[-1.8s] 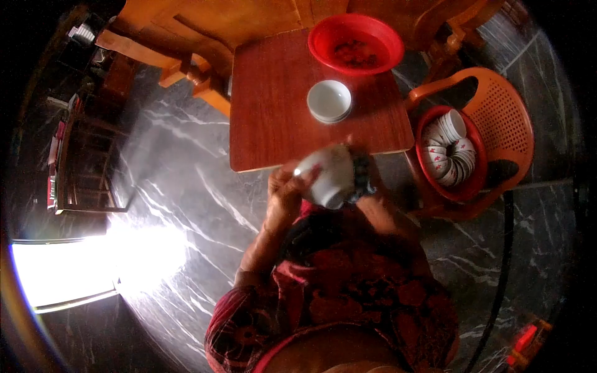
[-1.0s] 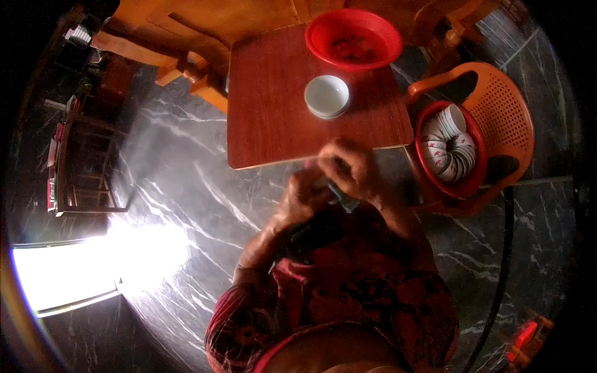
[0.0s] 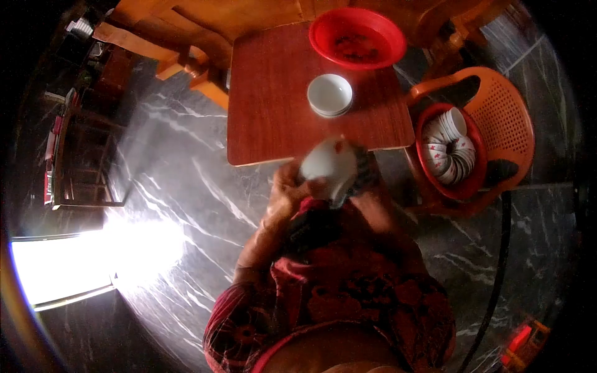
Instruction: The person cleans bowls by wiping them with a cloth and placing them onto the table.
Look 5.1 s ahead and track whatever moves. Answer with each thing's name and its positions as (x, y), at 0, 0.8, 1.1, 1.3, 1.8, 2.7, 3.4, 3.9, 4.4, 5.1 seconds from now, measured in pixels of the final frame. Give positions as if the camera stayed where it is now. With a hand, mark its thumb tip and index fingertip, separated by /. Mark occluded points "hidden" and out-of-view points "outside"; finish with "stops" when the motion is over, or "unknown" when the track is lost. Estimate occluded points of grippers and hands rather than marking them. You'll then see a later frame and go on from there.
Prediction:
white bowl with red flower pattern: (329, 169) (333, 185) (330, 174) (331, 171) (325, 180) (329, 175) (329, 181) (329, 178) (330, 188) (333, 173)
blue checked cloth: (361, 174) (353, 169) (366, 169) (365, 171) (321, 152) (357, 181) (351, 166) (352, 188) (334, 194) (360, 167)
left hand: (319, 179)/(316, 162) (333, 195)/(331, 179) (322, 185)/(322, 174) (321, 181)/(319, 173) (330, 178)/(325, 165) (317, 180)/(316, 159) (327, 193)/(324, 175) (324, 188)/(321, 166) (332, 197)/(330, 175) (329, 190)/(326, 166)
right hand: (343, 139)/(332, 147) (329, 141)/(332, 153) (334, 140)/(323, 153) (321, 154)/(319, 152) (323, 159)/(327, 134) (339, 152)/(334, 147) (334, 149)/(329, 154) (353, 143)/(337, 153) (319, 164)/(326, 166) (334, 147)/(327, 153)

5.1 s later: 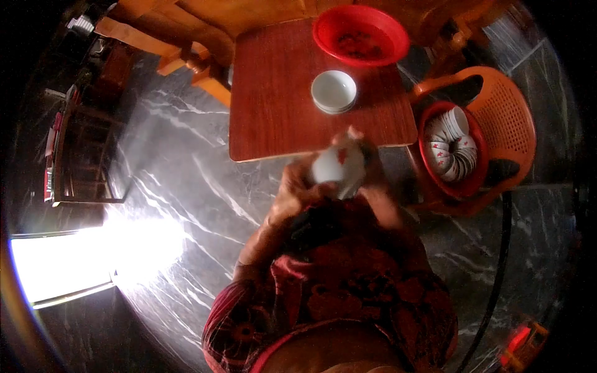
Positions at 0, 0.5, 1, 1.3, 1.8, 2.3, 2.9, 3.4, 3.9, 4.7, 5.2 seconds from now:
white bowl with red flower pattern: (339, 168) (337, 177) (336, 156) (332, 155) (336, 165) (331, 165) (332, 172) (327, 159) (317, 165) (317, 162) (324, 162)
blue checked cloth: (366, 163) (351, 175) (355, 177) (334, 137) (341, 138) (352, 156) (342, 151) (329, 143) (321, 153) (334, 158) (341, 160)
left hand: (335, 185)/(331, 161) (339, 195)/(336, 168) (335, 173)/(328, 158) (339, 179)/(332, 161) (333, 189)/(324, 164) (324, 176)/(321, 156) (326, 192)/(318, 179) (332, 188)/(326, 168) (322, 185)/(319, 167) (324, 197)/(319, 180) (333, 197)/(326, 182)
right hand: (339, 142)/(332, 148) (332, 155)/(332, 148) (352, 141)/(339, 138) (341, 131)/(340, 119) (337, 135)/(322, 136) (346, 131)/(333, 132) (333, 133)/(317, 143) (345, 136)/(333, 126) (330, 150)/(321, 128) (342, 144)/(326, 136) (347, 153)/(332, 139)

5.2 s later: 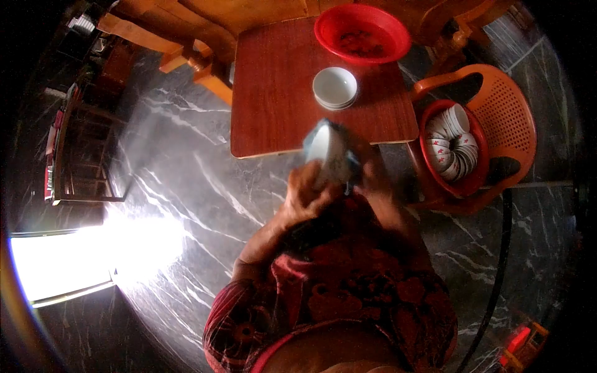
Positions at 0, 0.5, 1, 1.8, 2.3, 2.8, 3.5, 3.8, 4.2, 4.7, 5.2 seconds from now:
white bowl with red flower pattern: (326, 154) (334, 167) (356, 190) (333, 190) (322, 154) (327, 156) (326, 146) (333, 149) (330, 129) (334, 145) (334, 127)
blue checked cloth: (343, 152) (350, 161) (378, 173) (360, 153) (352, 142) (333, 142) (356, 125) (337, 131) (369, 151) (337, 126) (353, 114)
left hand: (335, 189)/(329, 174) (342, 201)/(333, 187) (354, 218)/(346, 178) (326, 201)/(328, 184) (305, 155)/(312, 143) (331, 165)/(333, 153) (322, 148)/(322, 135) (338, 160)/(340, 147) (323, 133)/(325, 124) (336, 147)/(334, 133) (336, 134)/(335, 126)
right hand: (348, 145)/(334, 131) (353, 150)/(338, 131) (358, 161)/(346, 148) (331, 166)/(334, 147) (322, 153)/(325, 131) (326, 133)/(324, 128) (342, 128)/(341, 119) (330, 118)/(329, 112) (332, 160)/(333, 158) (338, 113)/(335, 104) (337, 129)/(335, 123)

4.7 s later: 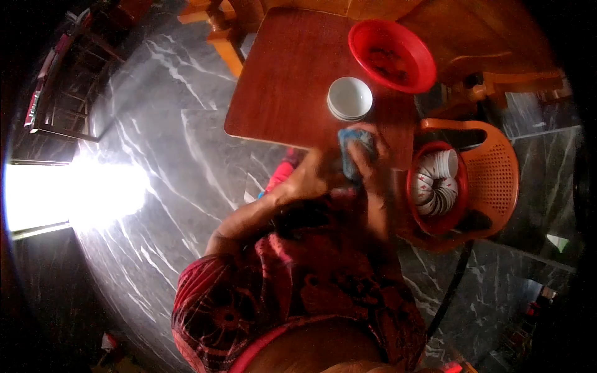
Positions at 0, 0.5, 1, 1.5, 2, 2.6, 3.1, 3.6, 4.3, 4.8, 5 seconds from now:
white bowl with red flower pattern: (342, 166) (354, 156) (342, 143) (358, 160) (352, 152) (353, 154) (358, 151) (351, 155) (339, 144) (345, 143) (347, 143)
blue checked cloth: (354, 152) (360, 131) (358, 147) (361, 137) (375, 153) (364, 143) (368, 168) (375, 159) (351, 171) (356, 156) (360, 149)
left hand: (344, 169)/(345, 154) (357, 166)/(354, 153) (351, 170)/(346, 160) (349, 178)/(350, 164) (348, 143)/(348, 139) (352, 151)/(355, 147) (350, 151)/(355, 141) (344, 133)/(355, 136) (335, 128)/(344, 126) (346, 149)/(348, 135) (344, 155)/(344, 143)
right hand: (360, 141)/(358, 129) (340, 141)/(339, 134) (364, 143)/(364, 123) (369, 136)/(356, 125) (362, 141)/(356, 134) (370, 138)/(367, 122) (362, 147)/(350, 137) (376, 151)/(377, 132) (358, 169)/(369, 144) (349, 175)/(363, 145) (366, 153)/(370, 124)

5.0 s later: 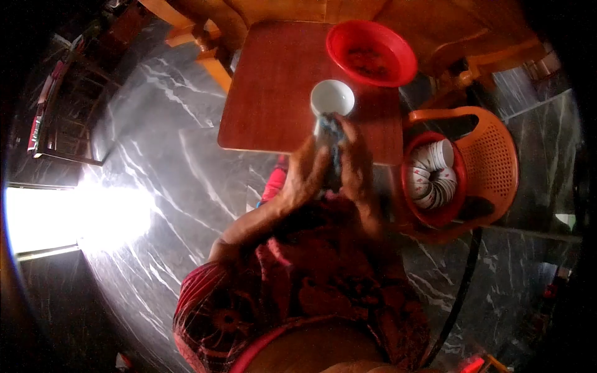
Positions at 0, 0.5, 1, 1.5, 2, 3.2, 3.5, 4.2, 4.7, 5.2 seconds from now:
white bowl with red flower pattern: (322, 140) (327, 147) (333, 154) (341, 164) (345, 158) (343, 164) (339, 164) (345, 166) (350, 168) (344, 156)
blue checked cloth: (332, 143) (351, 159) (322, 135) (358, 173) (364, 186) (360, 192) (363, 190) (324, 138) (367, 192) (365, 189)
left hand: (320, 150)/(321, 140) (334, 176)/(334, 159) (328, 161)/(328, 142) (339, 168)/(339, 161) (336, 164)/(339, 151) (322, 168)/(329, 168) (324, 163)/(324, 153) (325, 149)/(331, 148) (344, 181)/(336, 181) (348, 178)/(341, 172)
right hand: (338, 145)/(339, 117) (343, 146)/(340, 128) (327, 155)/(334, 125) (335, 181)/(330, 164) (338, 198)/(338, 178) (341, 178)/(327, 167) (341, 197)/(334, 183) (331, 161)/(340, 127) (342, 185)/(330, 175) (361, 168)/(357, 150)

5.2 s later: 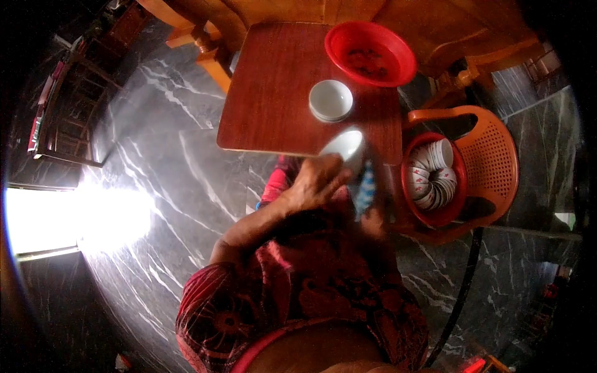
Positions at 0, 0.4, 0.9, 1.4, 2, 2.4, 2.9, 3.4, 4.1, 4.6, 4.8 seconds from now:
white bowl with red flower pattern: (343, 154) (341, 153) (351, 163) (352, 161) (343, 170) (354, 174) (345, 157) (344, 176) (343, 178) stops
blue checked cloth: (365, 187) (354, 146) (371, 186) (365, 181) (353, 160) (372, 198) (356, 173) (358, 183) (370, 197) (352, 181) (365, 178)
left hand: (347, 175)/(340, 170) (341, 172)/(334, 173) (349, 186)/(341, 180) (349, 180)/(348, 169) (351, 184)/(345, 178) (351, 184)/(349, 176) (351, 178)/(341, 176) (347, 183)/(342, 179) (332, 173)/(331, 165) (338, 191)/(343, 181) (333, 180)/(337, 177)
right hand: (360, 166)/(356, 149) (348, 160)/(366, 133) (357, 172)/(345, 165) (361, 174)/(357, 158) (363, 153)/(358, 134) (361, 156)/(332, 158) (362, 161)/(360, 144) (372, 142)/(349, 140) (361, 164)/(351, 160) (352, 153)/(345, 155) (367, 145)/(348, 149)

